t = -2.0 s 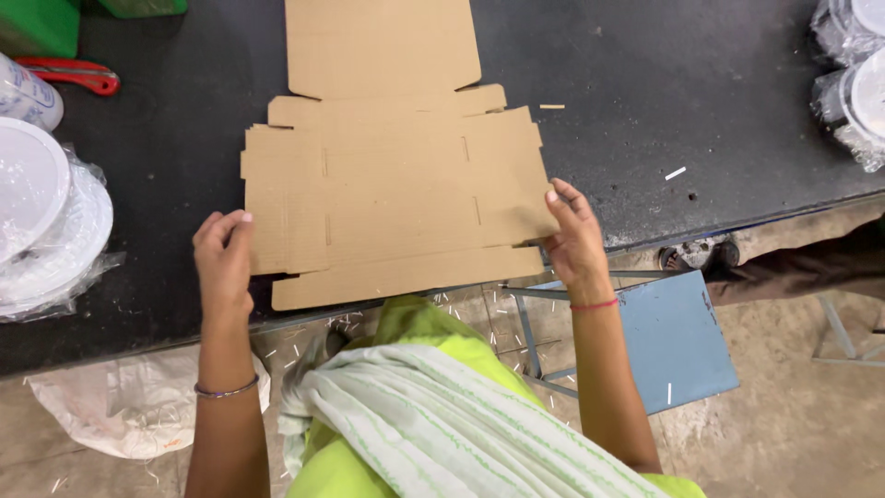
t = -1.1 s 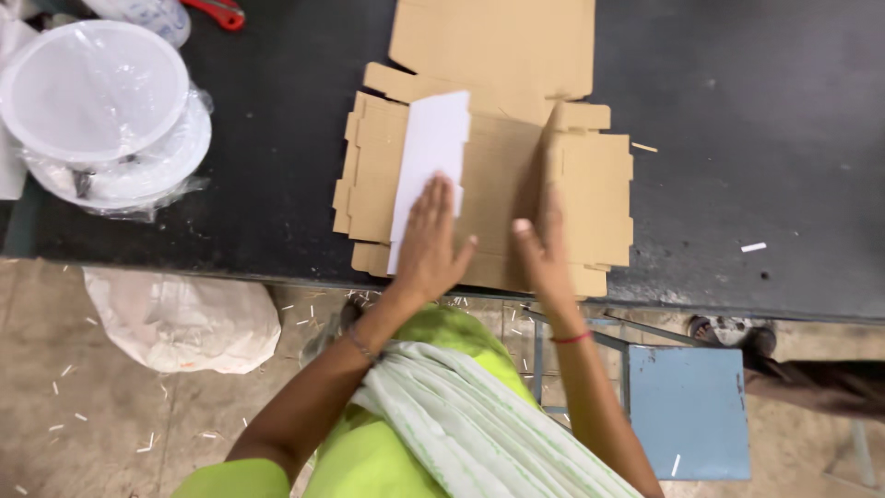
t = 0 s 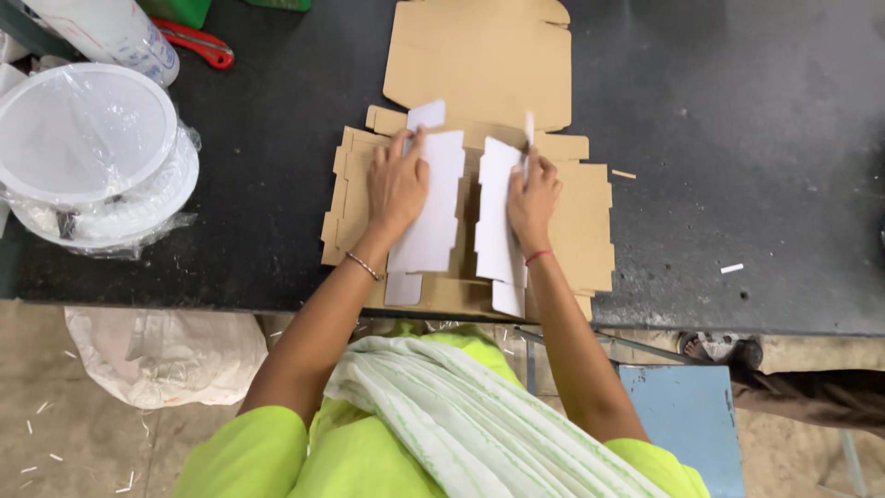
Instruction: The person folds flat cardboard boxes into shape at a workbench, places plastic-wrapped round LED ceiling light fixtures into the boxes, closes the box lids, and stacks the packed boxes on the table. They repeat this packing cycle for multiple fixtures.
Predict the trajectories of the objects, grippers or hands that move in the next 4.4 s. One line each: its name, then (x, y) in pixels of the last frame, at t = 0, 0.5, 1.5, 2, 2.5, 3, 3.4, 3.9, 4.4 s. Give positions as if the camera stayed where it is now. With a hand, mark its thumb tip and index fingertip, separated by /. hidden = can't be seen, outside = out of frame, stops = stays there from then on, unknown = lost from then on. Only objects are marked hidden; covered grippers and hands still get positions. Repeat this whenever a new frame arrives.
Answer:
left hand: (423, 157)/(421, 126) (411, 98)/(412, 114) (432, 319)/(434, 288) (431, 294)/(438, 257) (394, 240)/(380, 205) (372, 232)/(362, 210) (319, 128)/(378, 129) (400, 77)/(433, 103) (411, 141)/(401, 132)
right hand: (512, 163)/(534, 135) (543, 114)/(527, 147) (476, 334)/(481, 314) (428, 331)/(428, 298) (429, 327)/(431, 290) (454, 313)/(461, 262) (473, 271)/(466, 263) (473, 285)/(466, 275) (475, 305)/(426, 261)

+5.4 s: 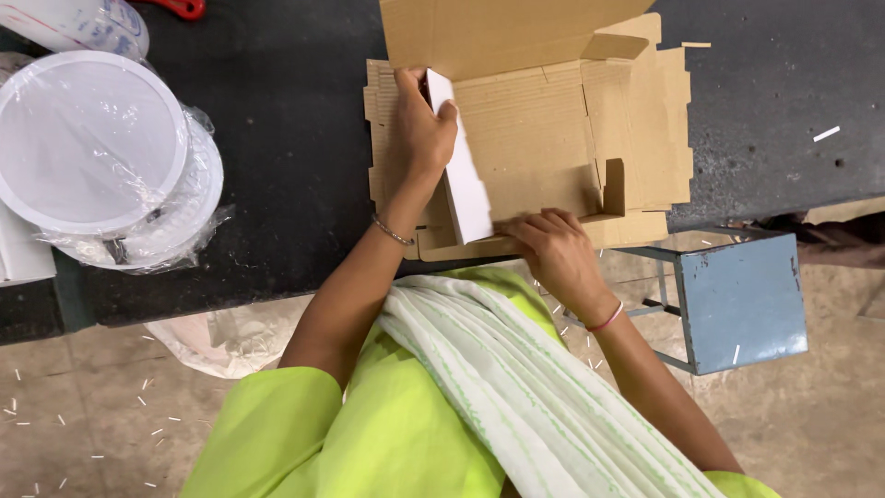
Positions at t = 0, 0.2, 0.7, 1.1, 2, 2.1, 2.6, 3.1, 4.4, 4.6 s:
white and brown folding cardboard box: (523, 138) (526, 127) (568, 89) (570, 97) (491, 63) (491, 61) (471, 60) (462, 49) (456, 36) (456, 37)
left hand: (448, 103)/(426, 77) (447, 99)/(426, 73) (541, 192)/(530, 154) (543, 175)/(526, 157) (551, 146)/(549, 140) (522, 159)/(525, 156) (433, 151)/(440, 147) (426, 150)/(442, 136) (508, 175)/(474, 129) (487, 151)/(477, 122)
right hand: (510, 244)/(505, 228) (476, 229)/(499, 186) (569, 189)/(577, 172) (546, 179)/(565, 177) (613, 81)/(629, 72) (607, 104)/(615, 104) (592, 184)/(587, 149) (579, 156)/(581, 131) (569, 125)/(559, 98) (563, 92)/(542, 81)

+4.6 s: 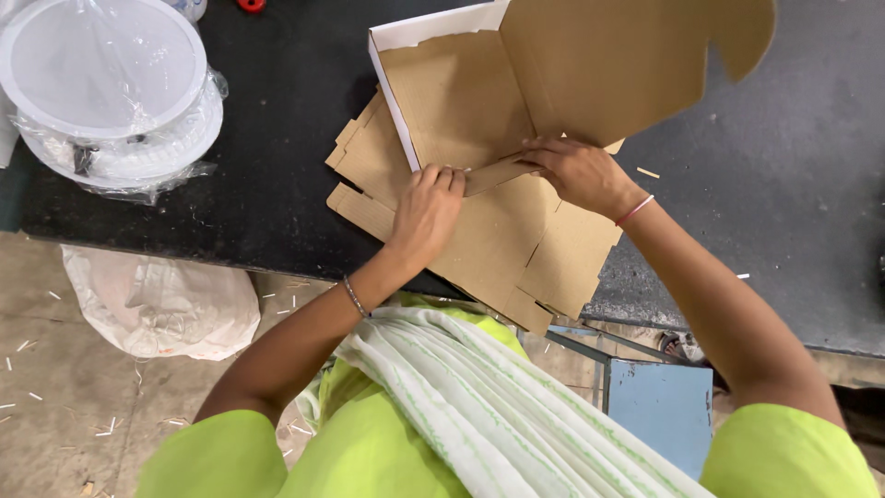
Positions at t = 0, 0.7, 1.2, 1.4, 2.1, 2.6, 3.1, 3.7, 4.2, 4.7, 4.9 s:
white and brown folding cardboard box: (459, 100) (482, 129) (476, 127) (476, 120) (491, 128) (490, 158) (497, 150) (495, 173) (503, 173) stops
plastic-wrapped round LED light: (104, 62) (104, 62) (104, 62) (104, 62) (104, 62) (120, 66) (129, 62) (514, 136) (498, 169) stops
left hand: (459, 198)/(458, 172) (476, 217)/(463, 215) (471, 181)/(465, 150) (477, 192)/(473, 172) (535, 204)/(523, 183) (108, 65)/outside (80, 41)/(8, 7) (478, 147)/(510, 142) (466, 104)/(467, 97) (491, 15)/outside (469, 95)/(477, 36)
right hand: (535, 172)/(520, 158) (550, 202)/(542, 193) (533, 174)/(523, 146) (526, 191)/(516, 166) (539, 195)/(543, 173) (508, 170)/(506, 157) (449, 214)/(443, 184) (472, 242)/(470, 230) (578, 221)/(586, 206) (636, 80)/(676, 45) (616, 147)/(637, 119)

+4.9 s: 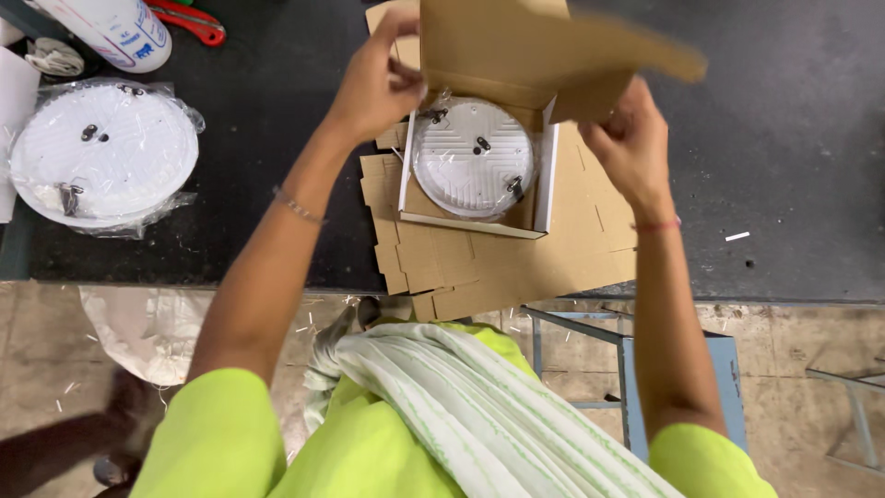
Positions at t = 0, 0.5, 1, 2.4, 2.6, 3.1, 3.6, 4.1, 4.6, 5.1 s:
white and brown folding cardboard box: (478, 160) (482, 172) (514, 124) (514, 89) (515, 88) (520, 95) (511, 96) (506, 112) (473, 212) (477, 194)
left hand: (428, 87)/(425, 28) (402, 242)/(416, 174) (411, 134)/(399, 79) outside (440, 44)/(432, 32) (410, 107)/(399, 105) (563, 173)/(548, 169) (506, 218)/(526, 230) (408, 232)/(417, 221) (404, 238)/(393, 194)
right hand: (586, 117)/(604, 85) (543, 262)/(549, 196) (619, 161)/(626, 117) (643, 64)/(666, 43) (621, 98)/(636, 101) (639, 96)/(634, 96) (625, 99)/(629, 102) (626, 135)/(617, 127) (578, 268)/(549, 256) (552, 217)/(535, 215)

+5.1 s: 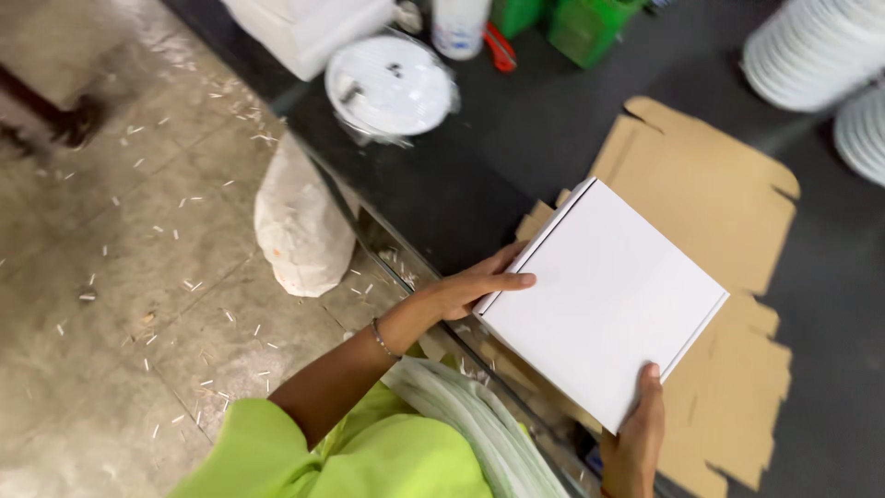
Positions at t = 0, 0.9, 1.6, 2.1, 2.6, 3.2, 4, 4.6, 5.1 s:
white and brown folding cardboard box: (603, 302) outside hidden hidden hidden hidden hidden hidden hidden
stack of flat cardboard box blanks: (661, 339) (661, 339) (661, 339) (661, 339) (621, 322) outside outside (690, 469) (452, 173)
right hand: (654, 370)/(634, 358) outside outside (545, 202)/(549, 197) (759, 421)/(806, 451) outside outside outside (629, 260)/(643, 247)

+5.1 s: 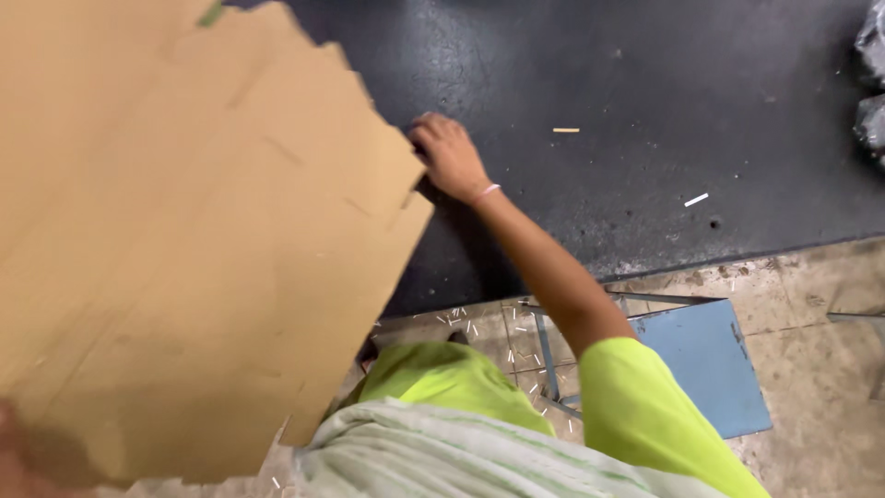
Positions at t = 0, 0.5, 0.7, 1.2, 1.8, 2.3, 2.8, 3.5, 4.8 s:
stack of flat cardboard box blanks: (180, 263) (297, 183) (403, 207) (409, 216) (412, 222) (417, 210) (415, 203) (403, 208) (403, 208)
white and brown folding cardboard box: hidden hidden hidden (415, 212) (416, 213) (419, 202) (417, 193) (404, 203) (406, 202)
left hand: (38, 386)/outside (161, 238)/(145, 225) (259, 177)/(253, 159) (278, 142)/(241, 118) (295, 236)/(269, 214) (300, 203)/(282, 184) (289, 234)/(289, 212) (416, 253)/(388, 207) (375, 149)/(368, 128)
right hand: (421, 150)/(417, 131) (708, 216)/(723, 210) (787, 402)/(794, 397) (645, 277)/(651, 272) (555, 208)/(558, 208) (533, 209)/(538, 219) (554, 217)/(551, 208) (414, 243)/(435, 201) (427, 158)/(452, 128)

